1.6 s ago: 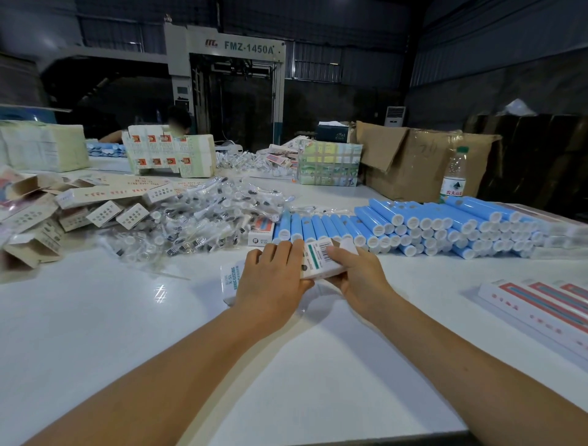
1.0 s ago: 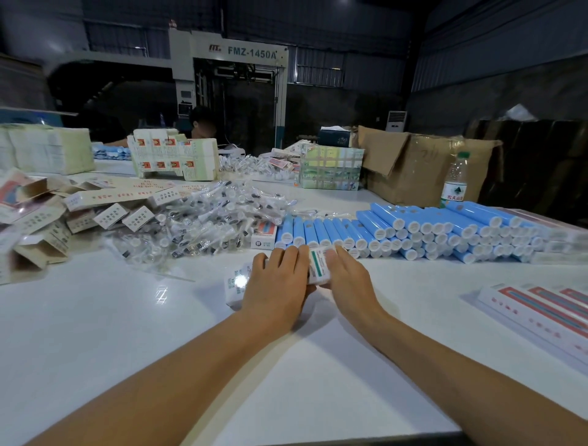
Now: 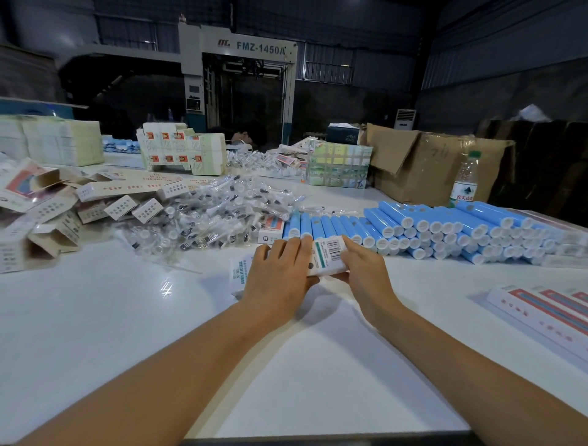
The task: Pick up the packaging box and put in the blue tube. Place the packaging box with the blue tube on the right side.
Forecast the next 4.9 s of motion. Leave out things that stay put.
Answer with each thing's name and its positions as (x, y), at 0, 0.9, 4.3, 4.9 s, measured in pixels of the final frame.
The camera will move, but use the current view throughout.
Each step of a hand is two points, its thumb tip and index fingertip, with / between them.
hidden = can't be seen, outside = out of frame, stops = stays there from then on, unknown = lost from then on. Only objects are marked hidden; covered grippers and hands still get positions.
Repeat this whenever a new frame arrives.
white printed packaging box: hidden hidden (28, 237) (145, 239)
right hand: (342, 251)/(332, 235) (338, 253)/(337, 251) unknown

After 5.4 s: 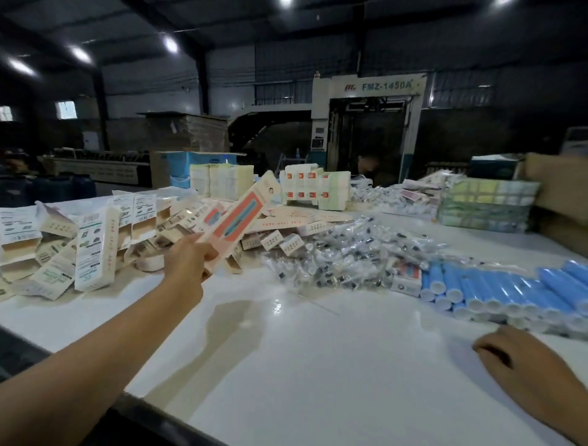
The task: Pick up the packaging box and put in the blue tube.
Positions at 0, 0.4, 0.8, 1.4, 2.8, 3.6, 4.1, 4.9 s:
white printed packaging box: (394, 293) (511, 317) (478, 330) (463, 340) (458, 335) (456, 336) (460, 350) (462, 352)

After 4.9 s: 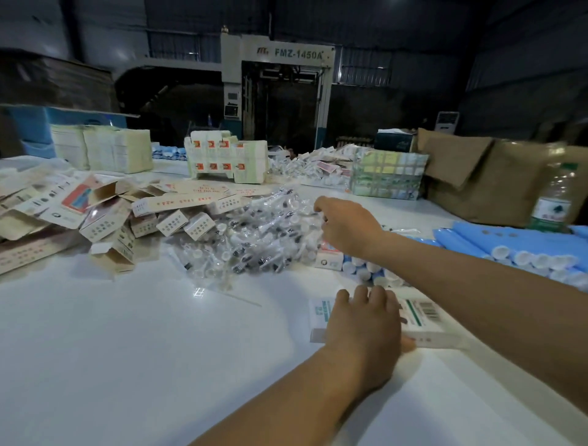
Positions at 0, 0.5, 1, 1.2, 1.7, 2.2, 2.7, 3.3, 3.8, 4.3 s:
white printed packaging box: (381, 322) (365, 303) (364, 302) (378, 309) (373, 294) (375, 302) (377, 303) (376, 304) (384, 314) (386, 312)
clear plastic-wrapped applicator: (314, 219) (474, 248) (458, 290) (462, 294) hidden hidden hidden hidden hidden hidden
left hand: (405, 330)/(383, 288) (407, 312)/(376, 269) (400, 312)/(370, 271) (418, 321)/(388, 271) (405, 302)/(374, 259) (412, 306)/(383, 256) (418, 315)/(392, 261) (416, 309)/(388, 261) (436, 324)/(402, 274) (428, 320)/(399, 268)
right hand: (330, 217)/(317, 209) (495, 254)/(509, 243) (484, 288)/(485, 275) (467, 286)/(483, 280) (492, 282)/(489, 282) (449, 302)/(438, 292) (448, 300)/(451, 267) (445, 292)/(448, 265) (448, 300)/(437, 305) (452, 300)/(436, 290)

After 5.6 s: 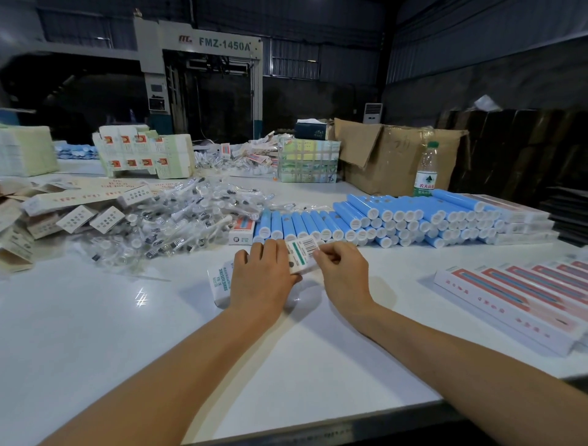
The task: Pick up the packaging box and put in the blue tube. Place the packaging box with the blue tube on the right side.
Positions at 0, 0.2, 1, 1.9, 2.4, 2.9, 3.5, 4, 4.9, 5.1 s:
white printed packaging box: (266, 269) (266, 269) (266, 222) (341, 238) (517, 296) (487, 282) stops
white printed packaging box: hidden hidden hidden hidden hidden hidden outside hidden hidden (40, 230)
left hand: (300, 265)/(278, 231) (299, 264)/(277, 232) (268, 210)/(269, 214) (246, 240)/(254, 250) unknown
right hand: (316, 251)/(315, 254) (317, 250)/(324, 262) (311, 240)/(310, 222) (339, 255)/(332, 227) (509, 306)/(500, 286) (337, 248)/(339, 260) unknown

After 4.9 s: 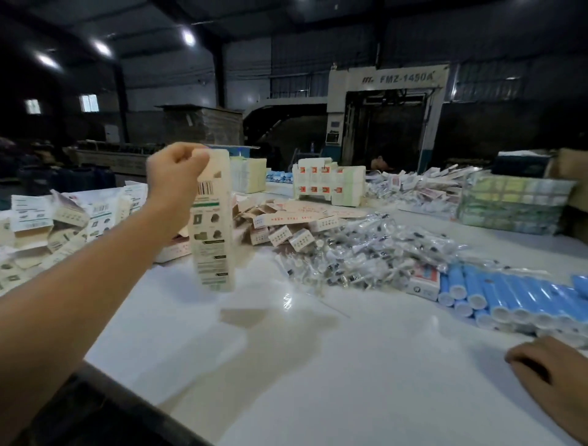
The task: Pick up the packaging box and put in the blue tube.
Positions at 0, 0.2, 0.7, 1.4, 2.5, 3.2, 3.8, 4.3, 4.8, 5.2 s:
white printed packaging box: hidden (283, 253) (456, 370) (467, 366) (468, 350) (460, 346) (460, 352) (465, 360) (462, 355) (444, 334)
clear plastic-wrapped applicator: hidden hidden hidden hidden hidden hidden hidden hidden (387, 247) outside

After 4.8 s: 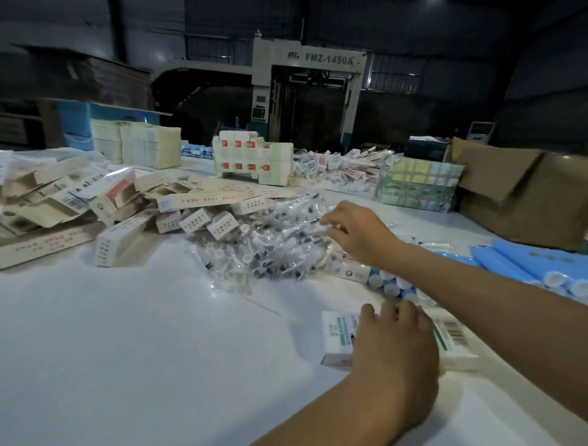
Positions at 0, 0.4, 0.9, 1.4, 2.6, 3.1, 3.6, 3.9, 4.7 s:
white printed packaging box: (395, 340) (381, 323) (380, 321) (394, 330) (382, 329) (379, 329) (386, 331) (387, 334) (390, 325)
clear plastic-wrapped applicator: (320, 230) (518, 271) (488, 302) hidden hidden hidden hidden hidden hidden
left hand: (426, 349)/(411, 302) (441, 324)/(410, 279) (431, 324)/(397, 283) (455, 338)/(423, 281) (451, 338)/(416, 280) (413, 361)/(395, 312) (416, 365)/(402, 314) (423, 377)/(409, 321) (421, 360)/(403, 306)
right hand: (327, 223)/(322, 220) (541, 264)/(553, 272) (524, 292)/(537, 305) (477, 302)/(472, 281) (457, 314)/(445, 308) (462, 314)/(446, 310) (449, 319)/(446, 316) (462, 319)/(453, 321) (476, 310)/(455, 313)

